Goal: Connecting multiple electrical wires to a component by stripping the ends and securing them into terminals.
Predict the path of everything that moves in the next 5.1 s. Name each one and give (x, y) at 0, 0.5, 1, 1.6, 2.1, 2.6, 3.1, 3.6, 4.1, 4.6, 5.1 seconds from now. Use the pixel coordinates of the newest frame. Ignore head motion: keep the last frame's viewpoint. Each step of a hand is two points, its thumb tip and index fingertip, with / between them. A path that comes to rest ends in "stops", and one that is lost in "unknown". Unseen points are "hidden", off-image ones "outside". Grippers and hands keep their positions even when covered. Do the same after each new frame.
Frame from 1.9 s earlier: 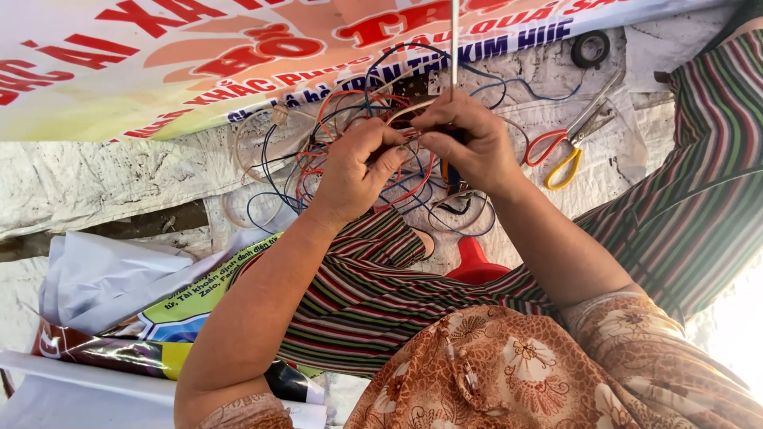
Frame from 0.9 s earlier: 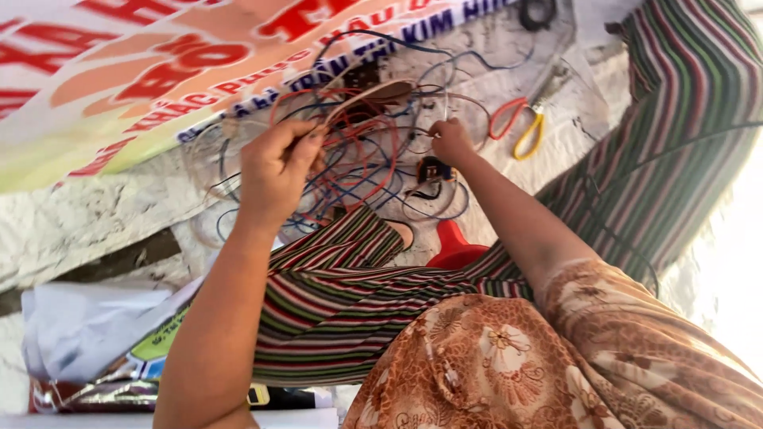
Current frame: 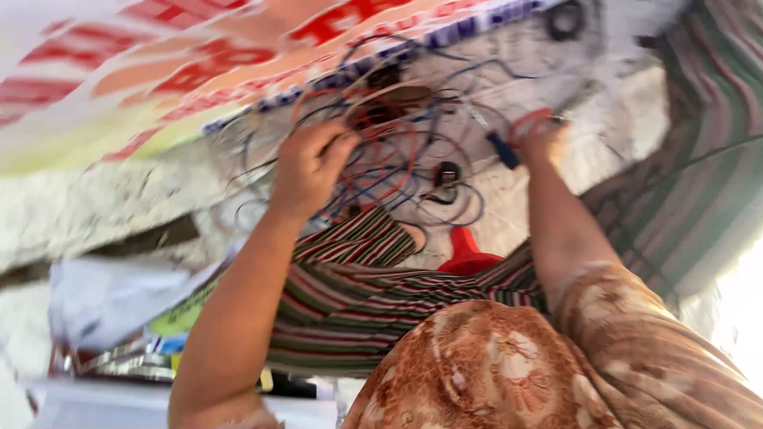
scissors with red and yellow handles: (557, 117) (549, 98) (378, 153) (371, 165) (369, 168) (381, 160) (477, 121) (507, 135) (503, 141) stops
white sheathed electrical cable: (372, 97) (341, 107) (346, 106) (346, 103) (350, 105) (358, 103) (348, 92) (341, 122) (374, 133) (335, 140) (344, 124)
left hand: (357, 136)/(357, 138) (319, 122)/(328, 114) (312, 125)/(320, 123) (334, 137)/(339, 137) (340, 141)/(346, 144) (341, 142)/(346, 143) (313, 125)/(317, 128) (241, 107)/(246, 117) (347, 167)/(346, 171) (249, 127)/(248, 123) (306, 124)/(276, 88)
right hand: (523, 137)/(561, 121) (490, 116)/(552, 99) (386, 223)/(380, 130) (374, 217)/(368, 135) (367, 210)/(368, 140) (376, 196)/(382, 147) (461, 128)/(479, 114) (481, 157)/(517, 135) (351, 169)/(350, 113) (379, 153)/(377, 146) (371, 161)/(377, 160)

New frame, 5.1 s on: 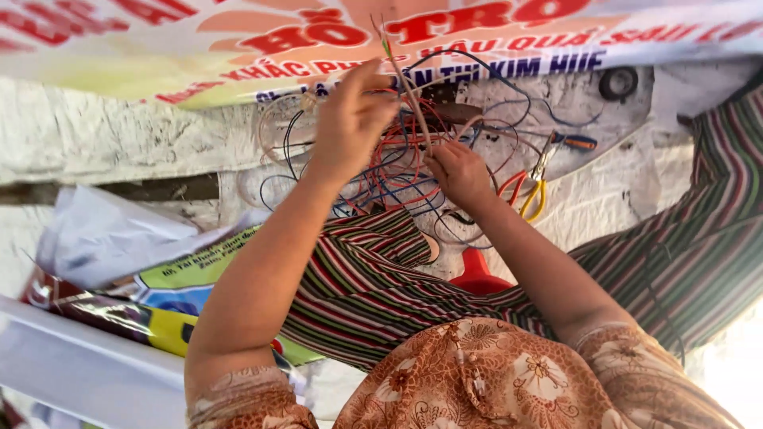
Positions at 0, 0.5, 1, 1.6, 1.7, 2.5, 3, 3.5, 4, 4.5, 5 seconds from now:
scissors with red and yellow handles: (536, 174) (536, 174) (536, 174) (536, 174) (536, 174) (525, 185) (524, 149) (435, 154) (441, 142) stops
white sheathed electrical cable: (418, 113) (387, 159) (348, 139) (309, 132) (385, 136) (470, 94) (432, 110) (443, 103) (456, 96) (465, 101) (467, 105)
tangle of red, blue and black wires: (399, 161) (399, 161) (384, 161) (347, 170) (357, 170) (401, 166) stops
left hand: (394, 101)/(383, 59) (376, 108)/(391, 105) (134, 142)/(166, 160) (292, 89)/(306, 83) (329, 80)/(344, 70) (420, 112)/(435, 104) (390, 104)/(405, 94) (388, 101)/(401, 96) (394, 112)/(409, 107) (409, 119)/(409, 102) (409, 118)/(408, 113)
right hand: (424, 158)/(429, 158) (391, 190)/(400, 187) (478, 155)/(490, 121) (402, 192)/(398, 188) (424, 189)/(419, 165) (500, 204)/(546, 178) (508, 146)/(532, 146) (406, 204)/(446, 132) (414, 188)/(448, 121) (423, 179)/(451, 123) (425, 181)/(450, 125)

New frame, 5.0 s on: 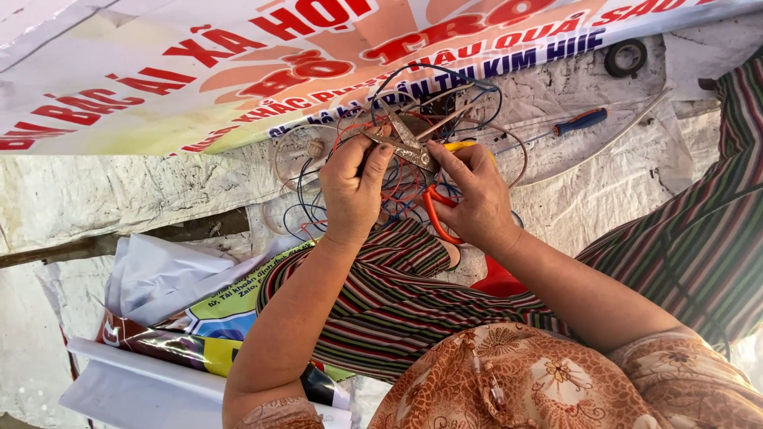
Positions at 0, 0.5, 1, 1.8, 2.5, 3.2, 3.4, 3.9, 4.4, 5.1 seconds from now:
scissors with red and yellow handles: (427, 160) (448, 158) (404, 156) (416, 158) (416, 194) (338, 197) (322, 203) (328, 198) (326, 194) (344, 196)
white sheathed electrical cable: (441, 122) (438, 124) (439, 122) (440, 119) (428, 118) (413, 113) (411, 111) (421, 109) (415, 108) (423, 112)
left hand: (386, 143)/(386, 137) (371, 144)/(384, 130) (380, 152)/(390, 136) (374, 149)/(390, 149) (381, 150)/(394, 148) (385, 148)/(380, 145) (387, 147)/(380, 142) (385, 148)/(386, 142) (380, 149)/(377, 137) (390, 148)/(384, 134)
right hand: (419, 196)/(432, 141) (428, 190)/(442, 142) (436, 184)/(439, 136) (442, 177)/(439, 139) (449, 212)/(425, 154) (435, 208)/(435, 130) (431, 205)/(432, 136) (431, 191)/(437, 129) stops

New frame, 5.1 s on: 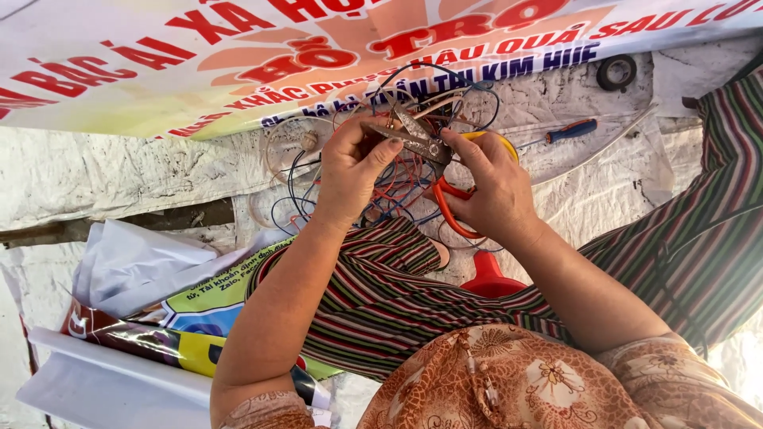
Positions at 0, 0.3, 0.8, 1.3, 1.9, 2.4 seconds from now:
scissors with red and yellow handles: (436, 151) (437, 152) (436, 152) (434, 157) (434, 150) (481, 147)
white sheathed electrical cable: (435, 106) (438, 105) (434, 106) (439, 109) (447, 112) (422, 134)
left hand: (400, 140)/(394, 126) (404, 142)/(396, 127) (389, 140)/(386, 125) (399, 142)/(391, 127) (395, 140)/(390, 139) (374, 121)/(361, 118)
right hand: (434, 190)/(443, 128) (425, 193)/(442, 133) (424, 196)/(442, 135) (422, 195)/(440, 134) (437, 185)/(446, 125) (463, 156)/(473, 137)

